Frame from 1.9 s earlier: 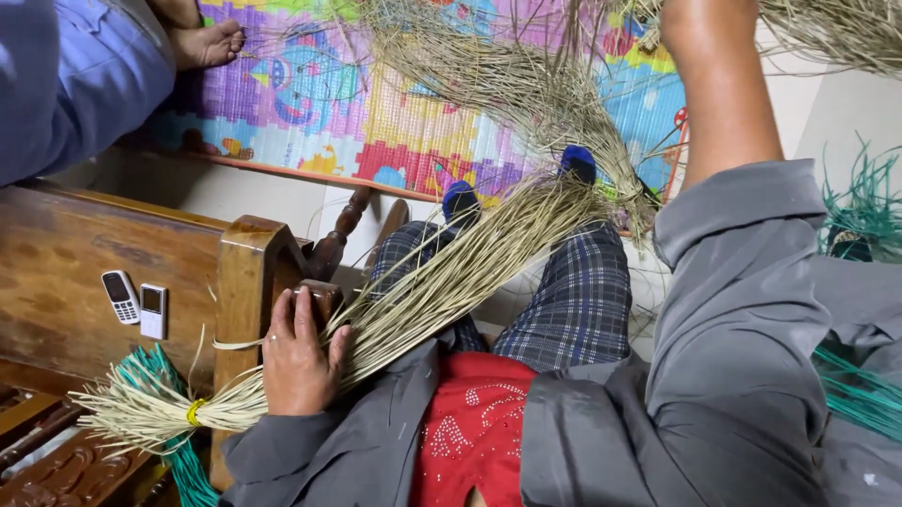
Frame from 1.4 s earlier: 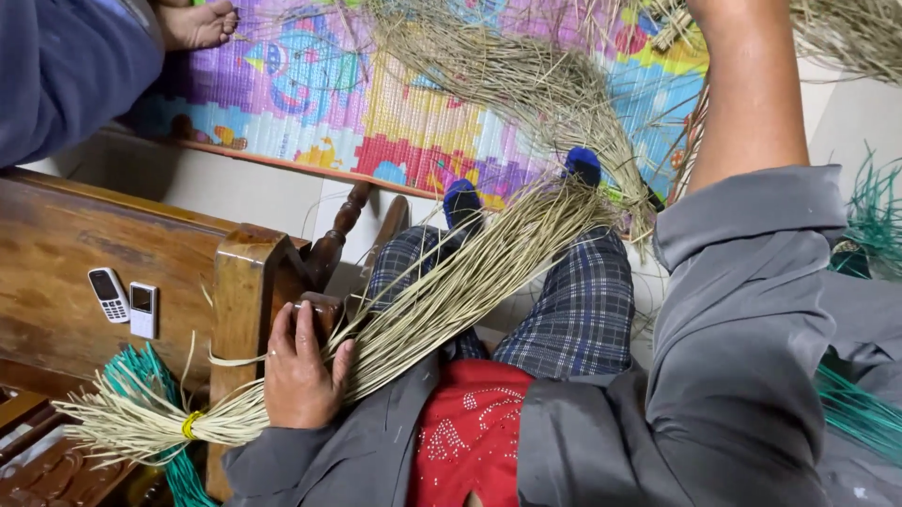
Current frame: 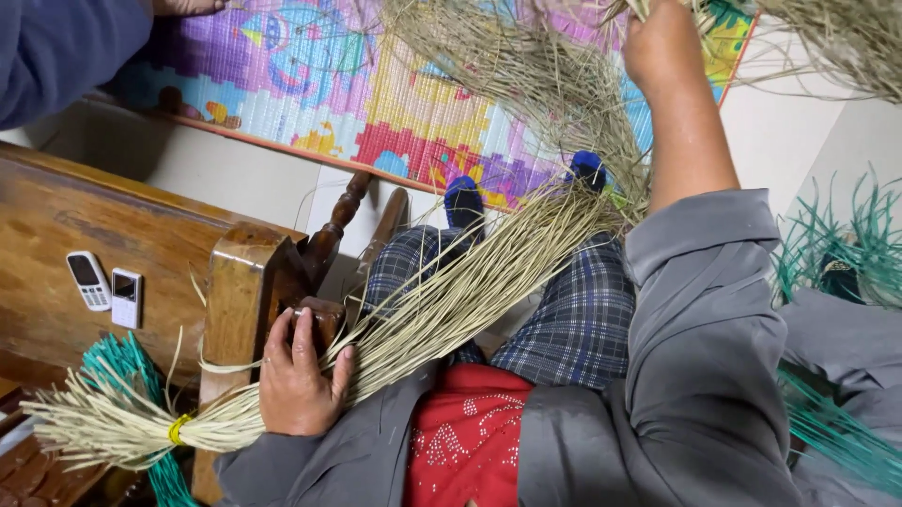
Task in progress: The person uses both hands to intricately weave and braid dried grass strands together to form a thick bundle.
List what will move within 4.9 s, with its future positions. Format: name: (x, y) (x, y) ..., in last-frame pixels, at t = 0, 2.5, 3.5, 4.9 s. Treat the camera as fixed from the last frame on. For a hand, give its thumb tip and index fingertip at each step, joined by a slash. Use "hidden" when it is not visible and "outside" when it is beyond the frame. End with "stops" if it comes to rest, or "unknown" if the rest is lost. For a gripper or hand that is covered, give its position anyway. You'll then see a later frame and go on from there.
dried grass bundle with yellow tie: (402, 332) (407, 317) (388, 355) (380, 335)
left hand: (348, 345)/(303, 310) (339, 369)/(297, 336) (360, 319)/(313, 281) (350, 310)/(302, 268)
right hand: (638, 22)/(642, 10) outside (533, 320)/(558, 320) (600, 352)/(594, 355)

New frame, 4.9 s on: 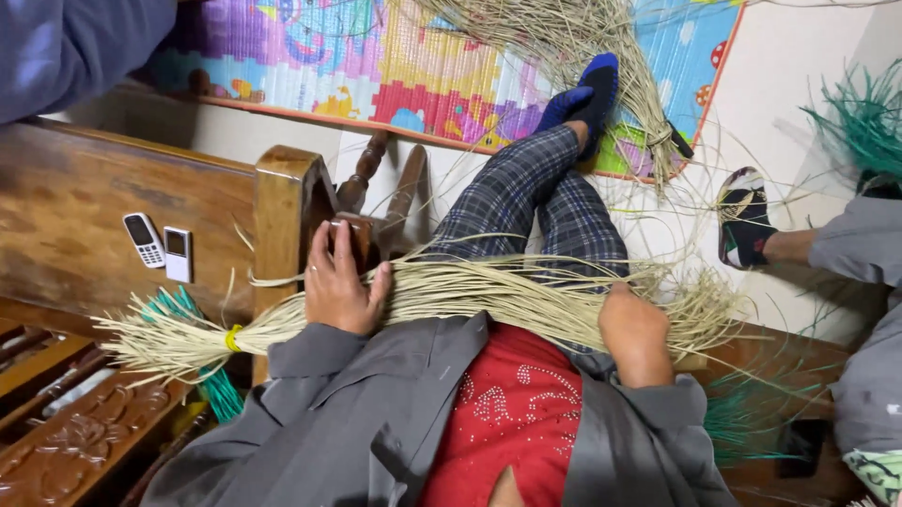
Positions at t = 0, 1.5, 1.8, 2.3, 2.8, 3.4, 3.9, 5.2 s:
left hand: (388, 266)/(345, 225) (378, 271)/(337, 241) (379, 266)/(336, 235) stops
right hand: (623, 300)/(618, 307) (560, 304)/(567, 274) (566, 304)/(572, 275) stops

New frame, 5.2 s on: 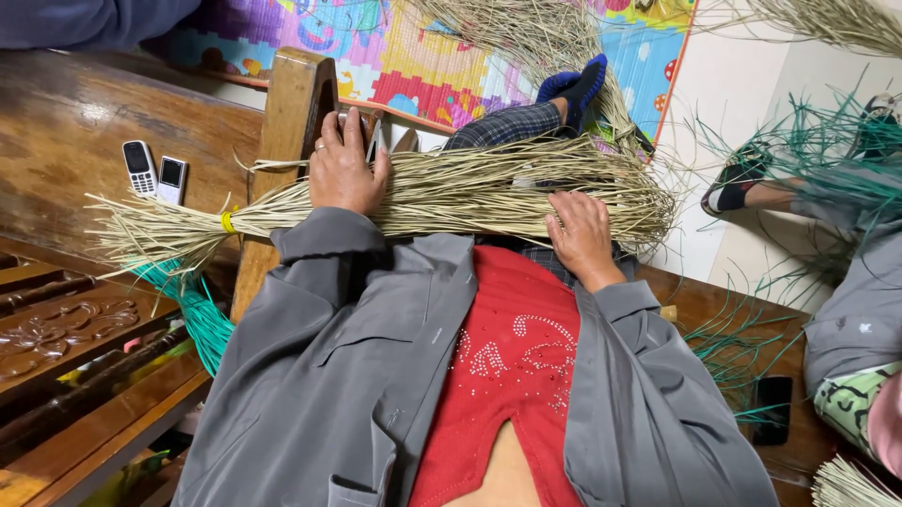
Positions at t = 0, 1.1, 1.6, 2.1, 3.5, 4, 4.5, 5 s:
right hand: (545, 217)/(549, 196) (545, 216)/(548, 195) (545, 216)/(548, 194) (546, 216)/(549, 194) (548, 212)/(552, 191) (546, 214)/(549, 192) (550, 219)/(551, 205) (553, 216)/(553, 216)

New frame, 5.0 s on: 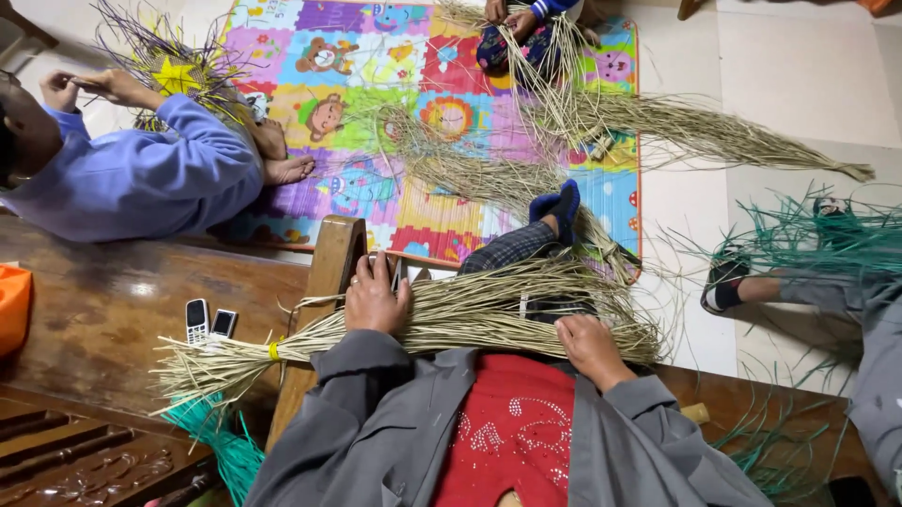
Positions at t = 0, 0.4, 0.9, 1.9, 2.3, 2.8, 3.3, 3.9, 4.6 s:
dried grass bundle with yellow tie: (437, 313) (434, 314) (433, 314) (451, 301) (448, 302) (473, 291) (478, 301) stops
left hand: (405, 285)/(380, 253) (404, 285)/(377, 253) (403, 284)/(375, 252) (405, 276)/(380, 242) (415, 272)/(392, 240) (476, 303)/(461, 273) (552, 325)/(586, 312) (547, 308)/(563, 305) (541, 306)/(557, 296)
right hand: (558, 326)/(560, 326) (560, 326)/(562, 327) (560, 325)/(563, 326) (566, 315)/(573, 319) (554, 315)/(561, 321) (556, 318)/(560, 317) (548, 313)/(518, 298) (524, 295)/(514, 309) (522, 302)/(519, 316)

